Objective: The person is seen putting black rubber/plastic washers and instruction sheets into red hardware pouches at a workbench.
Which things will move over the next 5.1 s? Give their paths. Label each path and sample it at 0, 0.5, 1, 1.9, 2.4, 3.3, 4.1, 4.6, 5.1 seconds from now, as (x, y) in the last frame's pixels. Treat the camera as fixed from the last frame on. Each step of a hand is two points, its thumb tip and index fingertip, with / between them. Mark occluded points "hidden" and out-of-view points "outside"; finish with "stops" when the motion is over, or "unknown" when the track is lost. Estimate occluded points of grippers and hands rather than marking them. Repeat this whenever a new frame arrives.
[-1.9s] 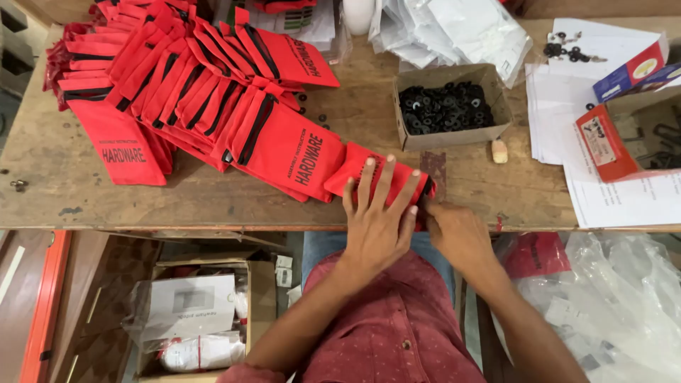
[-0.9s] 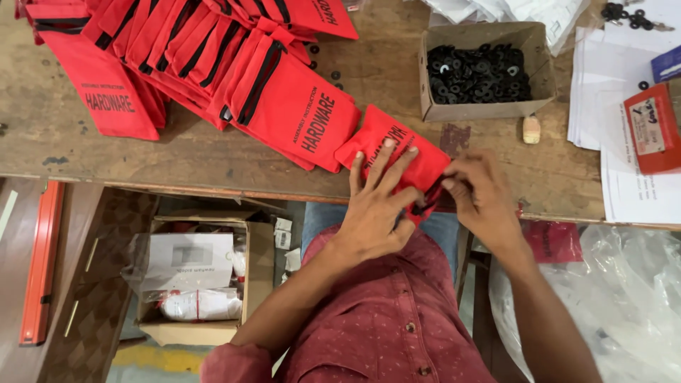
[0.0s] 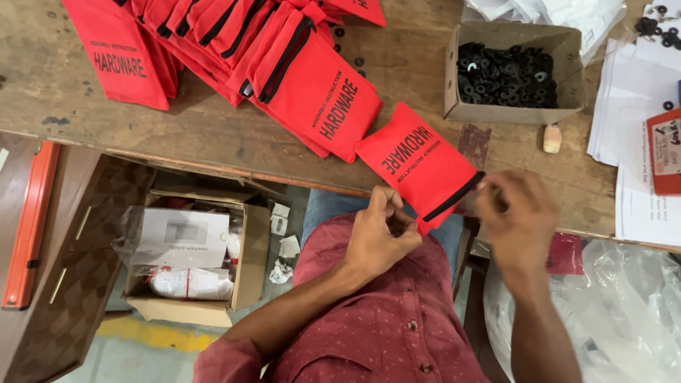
red zippered hardware pouch: (419, 166) (420, 166) (416, 168) (489, 19) outside hidden hidden hidden hidden
handful of black washers: hidden hidden hidden hidden hidden hidden (551, 42) (482, 100) (454, 116)
left hand: (414, 228)/(394, 205) (413, 236)/(430, 203) (430, 219)/(423, 215) (425, 207)/(424, 184) (412, 198)/(417, 175) (429, 135)/(431, 118) (466, 118)/(467, 108) (444, 78)/(490, 80) (434, 92)/(475, 88)
right hand: (483, 188)/(488, 179) (490, 176)/(494, 168) (484, 189)/(479, 183) (509, 73)/(527, 26) outside outside (552, 36)/(542, 32) (488, 100)/(471, 90) (506, 109)/(466, 76)

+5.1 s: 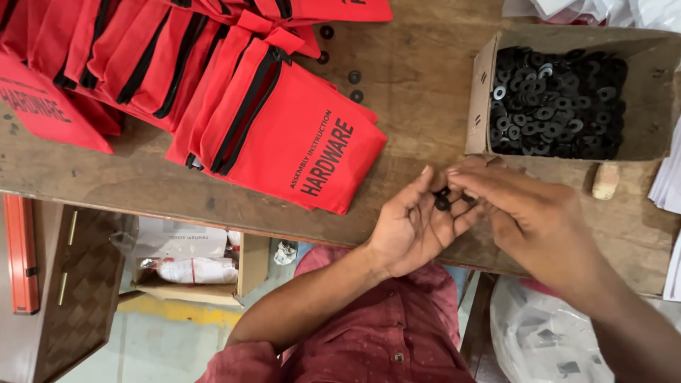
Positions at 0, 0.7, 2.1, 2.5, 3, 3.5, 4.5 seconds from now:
handful of black washers: (444, 199) (459, 201) (450, 213) stops
left hand: (426, 167)/(473, 168) (412, 158)/(493, 163) (394, 161)/(488, 167) (395, 163)/(487, 167) (396, 162)/(486, 166) (398, 163)/(489, 167) (391, 158)/(486, 159)
right hand: (497, 217)/(458, 180) (462, 245)/(451, 228) (593, 115)/(593, 102) (560, 124)/(556, 104) (558, 129)/(551, 114) (544, 124)/(552, 115) (483, 220)/(483, 204)

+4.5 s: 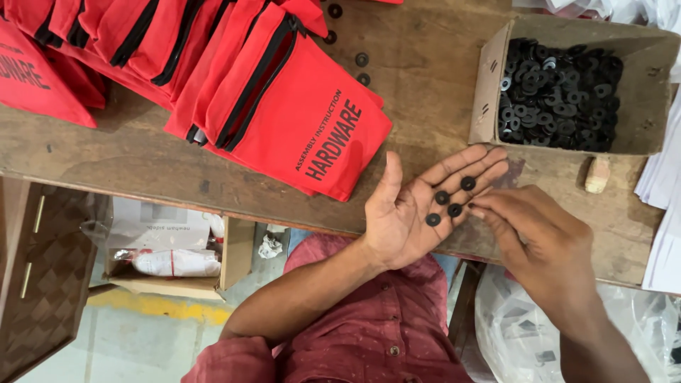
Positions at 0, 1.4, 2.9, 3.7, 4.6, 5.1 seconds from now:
red zippered hardware pouch: outside outside outside outside (432, 145) (419, 147)
handful of black washers: (449, 202) (456, 202) (480, 214) (468, 222) (596, 220) (514, 213)
left hand: (386, 149)/(483, 148) (389, 149)/(487, 150) (292, 173)/(248, 144) outside (537, 158)/(542, 119) (456, 190)/(447, 178)
right hand: (480, 211)/(480, 195) (490, 235)/(461, 216) (525, 201)/(489, 185) (507, 206)/(472, 194) (661, 221)/(611, 188) (566, 190)/(504, 179)

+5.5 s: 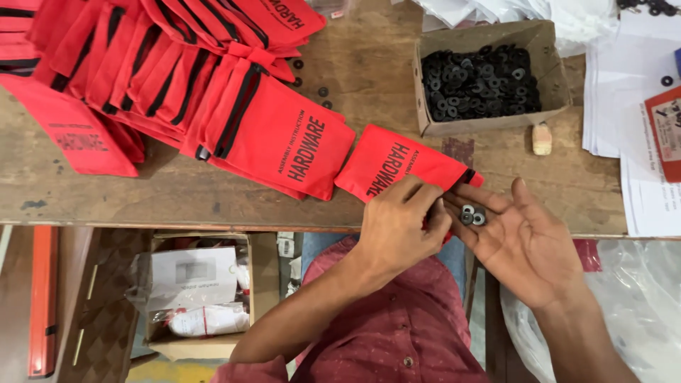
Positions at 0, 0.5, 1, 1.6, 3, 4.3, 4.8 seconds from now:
red zippered hardware pouch: (406, 176) (417, 169) (428, 161) (435, 175) (431, 166) (423, 175) (423, 175)
printed instruction sheet in clear sleeve: hidden hidden hidden hidden outside (611, 196) (455, 277)
white folded sheet in clear sleeve: hidden hidden hidden hidden hidden (434, 181) (439, 292)
left hand: (439, 205)/(439, 196) (430, 180)/(429, 170) (408, 173)/(410, 161) (413, 178)/(415, 160) (468, 187)/(471, 175) (408, 191)/(421, 185) (418, 207)/(452, 221)
right hand: (521, 177)/(459, 189) (527, 132)/(425, 158) (511, 145)/(418, 151) (594, 232)/(580, 220) (557, 23)/outside (623, 200)/(624, 190) (458, 247)/(441, 243)

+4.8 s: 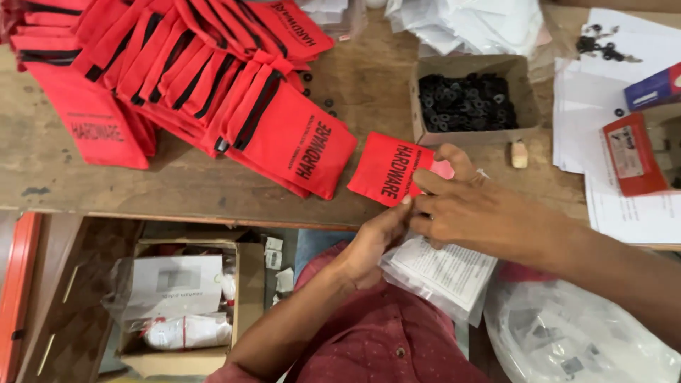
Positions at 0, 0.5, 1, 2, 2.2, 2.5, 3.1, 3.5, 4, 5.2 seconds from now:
red zippered hardware pouch: (399, 172) (399, 172) (399, 172) (408, 168) (410, 169) (402, 174) (416, 167) (416, 166) (419, 178) (420, 179)
printed instruction sheet in clear sleeve: (445, 261) (446, 215) (462, 247) (511, 201) (517, 196) (467, 206) (467, 202) hidden hidden hidden
white folded sheet in clear sleeve: (431, 279) (439, 229) (455, 273) hidden hidden hidden hidden hidden hidden hidden
left hand: (406, 198)/(438, 211) (413, 213)/(428, 201) (407, 247)/(424, 250) (462, 186)/(440, 167) (439, 180)/(431, 180) (437, 176)/(429, 177) (450, 199)/(445, 193) (466, 209)/(461, 198) (449, 210)/(463, 176) (441, 234)/(428, 209)
right hand: (445, 228)/(428, 226) (495, 236)/(578, 158) (497, 247)/(482, 233) (529, 203)/(528, 184) (531, 197)/(532, 180) (486, 209)/(490, 189) (465, 194)/(472, 178) (464, 203)/(467, 190) (467, 213)/(460, 195) (454, 239)/(449, 222)

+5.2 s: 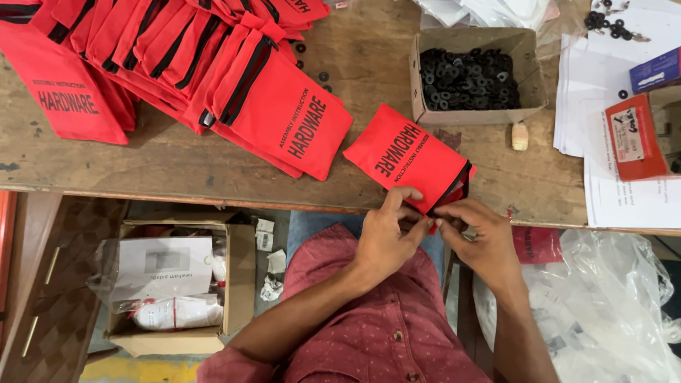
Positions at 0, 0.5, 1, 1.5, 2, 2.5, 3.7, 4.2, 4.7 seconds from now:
red zippered hardware pouch: (410, 162) (412, 166) (425, 198) outside outside outside hidden hidden hidden
left hand: (428, 219)/(416, 194) (418, 231)/(423, 203) (429, 247)/(440, 196) (422, 255)/(427, 216) (396, 240)/(395, 218) (401, 234)/(401, 214) (399, 196)/(403, 184) (418, 213)/(421, 201) (425, 212)/(428, 201)
right hand: (442, 225)/(438, 208) (486, 168)/(489, 158) (484, 216)/(469, 177) outside outside outside (534, 109)/(537, 89) (477, 92)/(467, 54) (504, 46)/(503, 36)

